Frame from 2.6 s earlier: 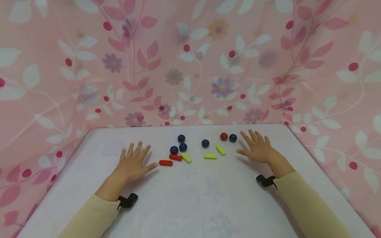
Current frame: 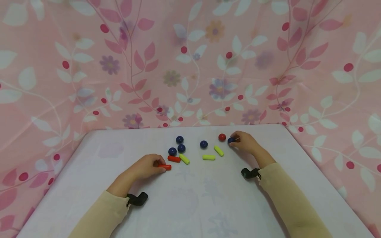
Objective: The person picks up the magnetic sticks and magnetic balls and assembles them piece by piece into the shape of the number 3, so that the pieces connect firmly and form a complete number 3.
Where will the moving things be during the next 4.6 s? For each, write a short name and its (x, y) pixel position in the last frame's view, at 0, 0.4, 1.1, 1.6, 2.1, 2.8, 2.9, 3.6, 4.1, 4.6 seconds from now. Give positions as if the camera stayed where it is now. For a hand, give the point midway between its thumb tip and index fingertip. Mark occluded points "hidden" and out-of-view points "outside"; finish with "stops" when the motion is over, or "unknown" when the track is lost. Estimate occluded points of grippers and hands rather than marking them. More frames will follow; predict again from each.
red magnetic stick: (165, 167) (164, 168) (172, 170) (180, 173) (187, 177) (194, 178) stops
blue magnetic ball: (231, 141) (232, 145) (226, 155) (218, 165) (211, 172) (207, 176) (207, 177) (205, 178) stops
left hand: (164, 170) (164, 170) (171, 173) (178, 176) (185, 180) (192, 181) stops
right hand: (230, 141) (230, 145) (223, 157) (216, 166) (210, 173) (205, 177) (205, 177) (203, 179) stops

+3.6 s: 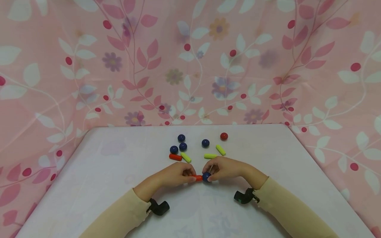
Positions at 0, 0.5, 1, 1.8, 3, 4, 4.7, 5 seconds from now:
left hand: (194, 180) (194, 180) (194, 180) (192, 175) (173, 146) (174, 148) (174, 148) (175, 153)

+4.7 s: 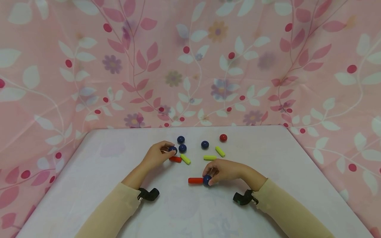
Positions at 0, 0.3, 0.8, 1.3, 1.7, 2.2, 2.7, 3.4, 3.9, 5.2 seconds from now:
blue magnetic ball: (173, 151) (175, 154) (178, 166) (180, 175) (182, 179) stops
left hand: (174, 149) (175, 154) (179, 167) (181, 176) (183, 180) stops
right hand: (205, 182) (205, 182) (206, 182) (205, 182) (205, 182) (204, 181) (205, 181) (210, 172) (216, 159) (217, 148)

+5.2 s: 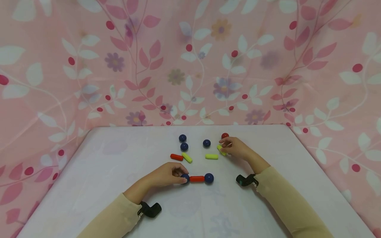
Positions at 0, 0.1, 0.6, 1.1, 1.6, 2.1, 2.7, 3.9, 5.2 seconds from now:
yellow magnetic stick: (221, 150) (221, 150) (223, 151) (223, 153) (222, 156) (216, 159) (210, 162) (208, 166) (208, 165)
right hand: (219, 147) (218, 148) (219, 149) (220, 151) (219, 154) (214, 157) (209, 160) (211, 161) (226, 139)

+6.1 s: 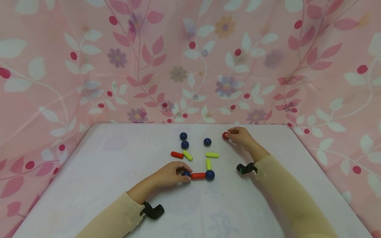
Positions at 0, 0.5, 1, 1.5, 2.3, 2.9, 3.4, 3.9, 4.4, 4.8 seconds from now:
red magnetic ball: (226, 136) (226, 136) (225, 138) (225, 142) (218, 153) (215, 155) (211, 154) (210, 156) stops
left hand: (190, 177) (192, 177) (197, 175) (200, 176) (200, 177) (201, 178) (201, 179) stops
right hand: (226, 133) (225, 135) (224, 137) (223, 142) (216, 154) (213, 156) (210, 155) (208, 156) stops

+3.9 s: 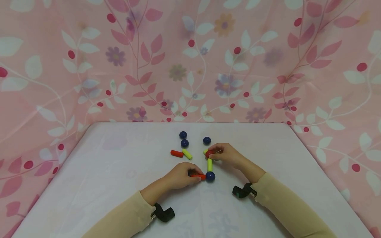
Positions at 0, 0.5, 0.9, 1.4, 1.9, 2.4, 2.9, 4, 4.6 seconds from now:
blue magnetic ball: (190, 173) (190, 173) (190, 173) (190, 174) (190, 174) (191, 174) (191, 174) (187, 181) hidden
left hand: (201, 179) (201, 179) (202, 180) (202, 180) (202, 179) (203, 180) (203, 180) (205, 155) (208, 148)
right hand: (208, 155) (206, 156) (206, 156) (209, 154) (211, 161) (211, 166) (210, 168) stops

